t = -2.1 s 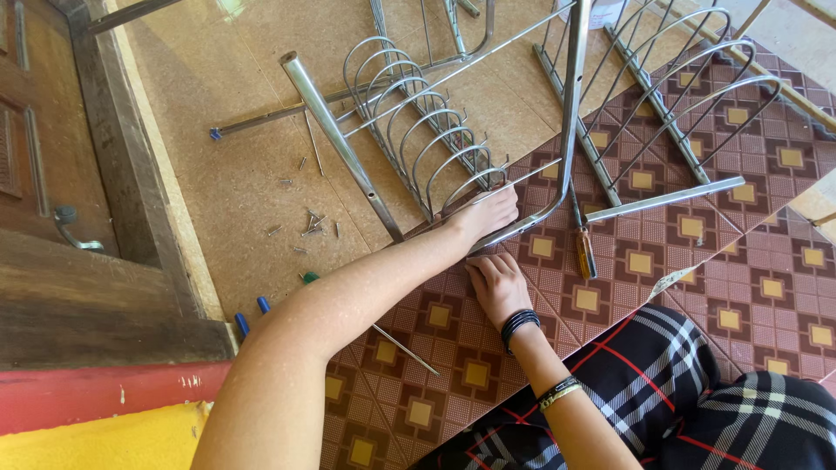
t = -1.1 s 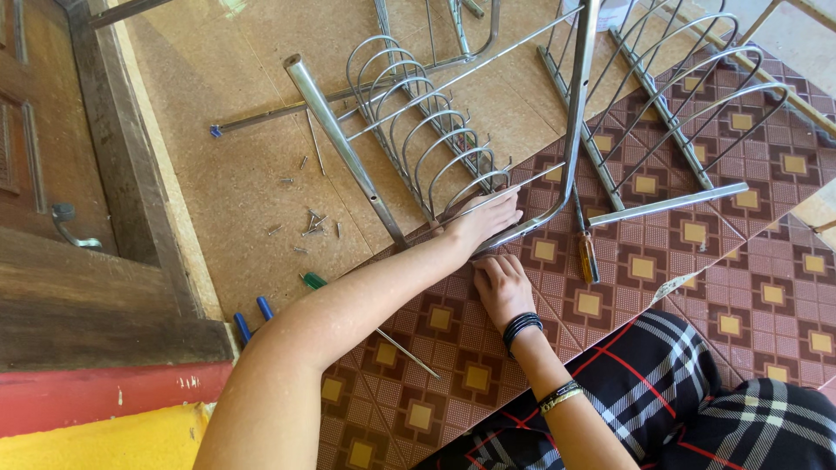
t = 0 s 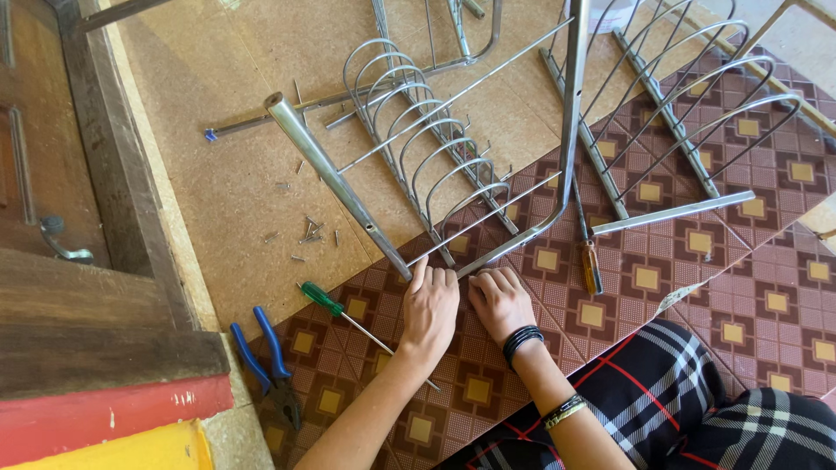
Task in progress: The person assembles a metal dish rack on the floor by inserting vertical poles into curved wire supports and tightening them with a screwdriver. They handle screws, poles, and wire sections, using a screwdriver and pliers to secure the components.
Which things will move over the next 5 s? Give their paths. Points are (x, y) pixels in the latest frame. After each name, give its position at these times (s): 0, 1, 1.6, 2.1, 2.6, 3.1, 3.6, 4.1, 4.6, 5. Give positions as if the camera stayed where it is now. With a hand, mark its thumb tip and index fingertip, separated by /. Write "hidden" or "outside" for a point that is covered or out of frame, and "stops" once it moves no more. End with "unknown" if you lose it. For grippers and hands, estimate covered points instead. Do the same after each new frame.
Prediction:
U-shaped chrome tube frame with crossbars: (452, 98) (451, 98) (459, 89) (465, 85) (445, 99) (445, 100) (446, 101) (439, 103) (435, 110) (444, 110)
left hand: (445, 284)/(444, 275) (450, 301)/(447, 269) (450, 281)/(454, 270) (450, 291)/(451, 272) (447, 283)/(448, 263) (446, 289)/(439, 268) (440, 248)/(435, 235) (436, 242)/(439, 222) (434, 256)/(425, 219) (396, 305)/(403, 300)
right hand: (472, 288)/(474, 280) (470, 289)/(471, 281) (469, 296)/(470, 283) (471, 293)/(471, 284) (469, 294)/(470, 290) (469, 290)/(473, 285) (470, 299)/(468, 256) (464, 286)/(463, 258) (464, 289)/(463, 259) (460, 271)/(543, 212)

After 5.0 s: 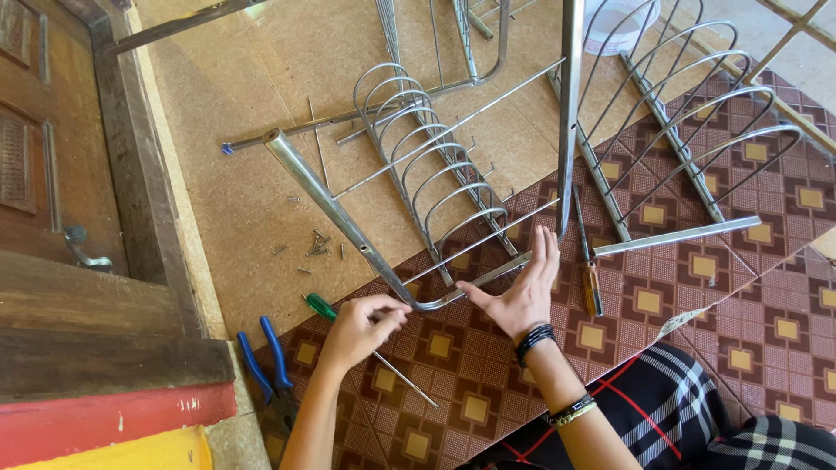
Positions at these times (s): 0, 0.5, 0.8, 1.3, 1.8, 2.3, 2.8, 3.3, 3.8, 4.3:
U-shaped chrome tube frame with crossbars: (449, 129) (470, 131) (471, 135) (444, 154) (429, 167) (463, 176) (518, 191) (546, 262) (525, 248) (520, 249)
left hand: (401, 316)/(408, 311) (436, 266)/(424, 247) (451, 265)/(445, 251) (433, 229)/(420, 251) (404, 198)/(460, 203) (396, 208)/(467, 189) (420, 211)/(487, 213) (409, 206)/(482, 201) (411, 209)/(488, 207) (422, 215)/(482, 202)
right hand: (463, 283)/(544, 227) (446, 263)/(540, 214) (445, 263)/(537, 206) (448, 247)/(537, 198) (441, 247)/(522, 194) (448, 245)/(530, 199) (443, 247)/(526, 195) (453, 261)/(514, 203) (478, 288)/(470, 262) (484, 294)/(461, 281)

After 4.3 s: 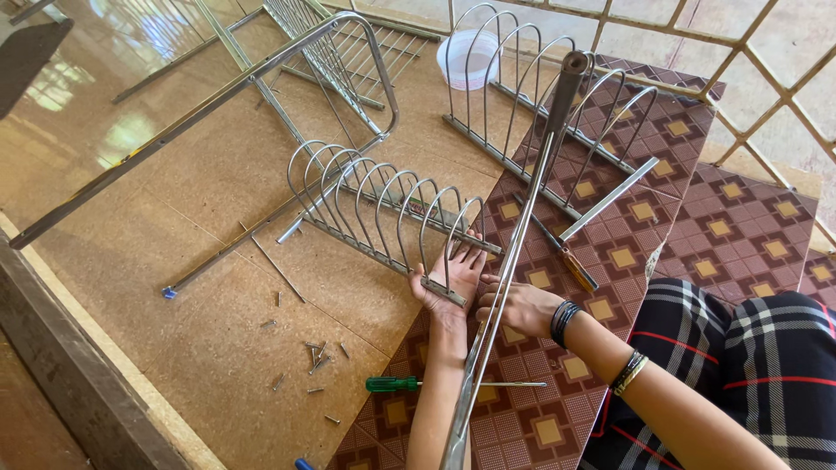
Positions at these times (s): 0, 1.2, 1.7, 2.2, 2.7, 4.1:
U-shaped chrome tube frame with crossbars: (512, 255) (555, 223) (551, 228) (577, 190) (530, 169) (425, 150)
wire plate rack with small arches and hooks: (387, 215) (395, 190) (395, 198) (397, 199) (396, 193) (388, 200)
left hand: (413, 266)/(458, 229) (443, 243)/(461, 235) (441, 250)/(460, 237) (437, 251)/(462, 228) (431, 249)/(463, 228) (415, 255)/(456, 219)
right hand: (502, 313)/(474, 311) (503, 303)/(492, 289) (502, 302)/(495, 280) (500, 304)/(485, 288) (490, 307)/(482, 285) (474, 307)/(477, 280)

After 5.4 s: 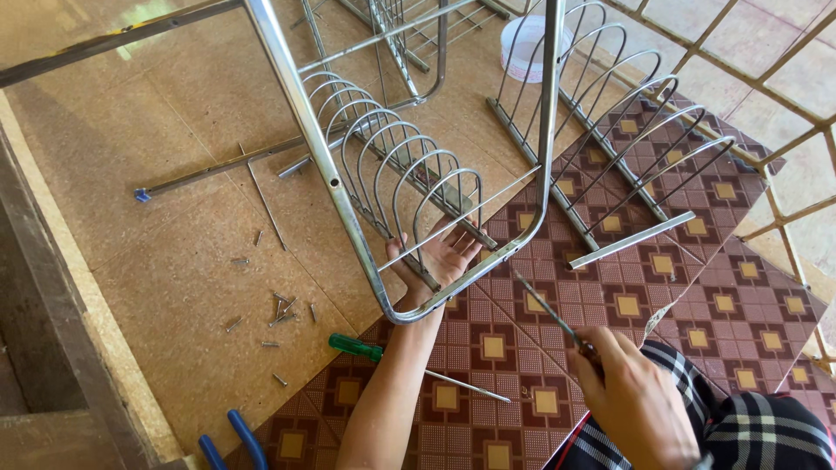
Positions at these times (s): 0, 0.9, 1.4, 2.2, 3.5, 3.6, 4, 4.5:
U-shaped chrome tube frame with crossbars: (431, 124) (413, 130) (416, 131) (428, 133) (437, 129) (438, 130) (441, 131) (433, 129)
orange and black handled screwdriver: (570, 332) (526, 358) (520, 360) (519, 367) (511, 368) (509, 370) (508, 372) (496, 365)
right hand: (570, 355)/(583, 340) (548, 394)/(538, 354) (536, 398)/(532, 363) (543, 385)/(535, 399) (522, 378)/(532, 397) (527, 372)/(532, 391) (504, 401)/(523, 384) (507, 384)/(494, 384)

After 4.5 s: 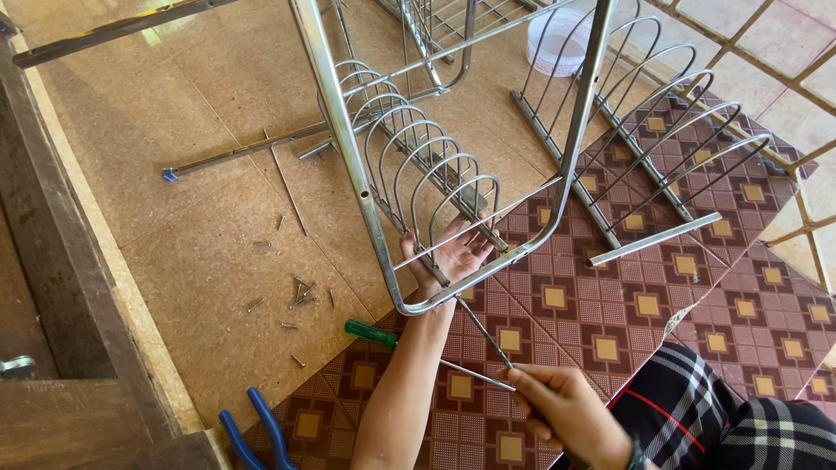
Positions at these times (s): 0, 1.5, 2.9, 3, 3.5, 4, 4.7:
U-shaped chrome tube frame with crossbars: (455, 124) (463, 110) (478, 122) (481, 119) stops
wire plate rack with small arches and hooks: (410, 161) (420, 165) (430, 171) stops
orange and black handled screwdriver: (507, 362) (541, 353) (524, 370) (526, 369) (531, 369) (526, 363) (523, 369)
left hand: (404, 232)/(469, 210) (428, 226)/(388, 202) (464, 314)/(450, 297) (468, 313)/(456, 298) (468, 316)/(462, 296) (462, 311)/(461, 311) (470, 316)/(462, 310)
right hand: (518, 381)/(505, 380) (546, 375)/(547, 349) (535, 390)/(534, 373) (537, 391)/(533, 366) (539, 390)/(534, 362) (533, 391)/(531, 361) (528, 394)/(526, 367)

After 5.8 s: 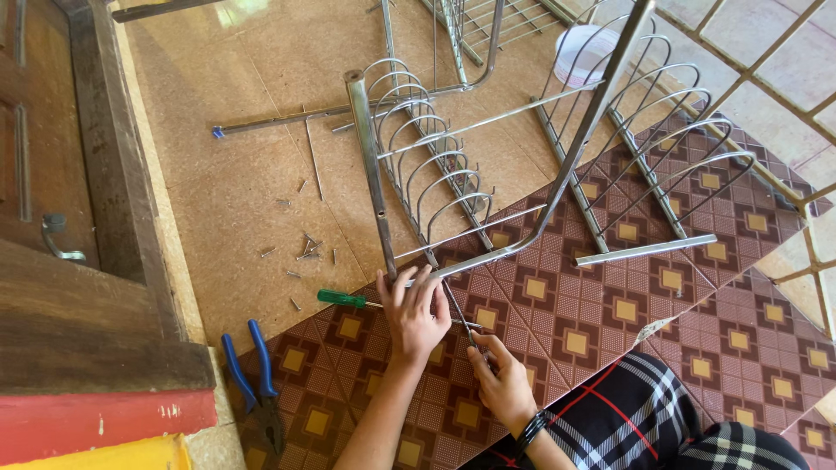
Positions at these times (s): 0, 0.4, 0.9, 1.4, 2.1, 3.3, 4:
U-shaped chrome tube frame with crossbars: (483, 123) (480, 121) (478, 116) (478, 118) (508, 134) (516, 144) (504, 131)
wire plate rack with small arches and hooks: (423, 154) (423, 154) (421, 154) (421, 155) (451, 171) (452, 162) (454, 158)
orange and black handled screwdriver: (468, 332) (466, 334) (469, 337) (472, 336) (473, 331) (465, 312) (490, 344)
green-handled screwdriver: (381, 305) (381, 305) (381, 305) (381, 305) (381, 305) (271, 318) (275, 303)
left hand: (438, 289)/(435, 285) (421, 283)/(393, 227) (411, 285)/(412, 216) (406, 286)/(413, 218) (420, 284)/(434, 233) (296, 341)/(291, 331) (428, 279)/(435, 235)
right hand: (471, 353)/(471, 337) (470, 359)/(470, 341) (469, 356)/(475, 331) (474, 357)/(479, 335) (476, 340)/(470, 335) (466, 328)/(471, 316) (489, 368)/(499, 352)

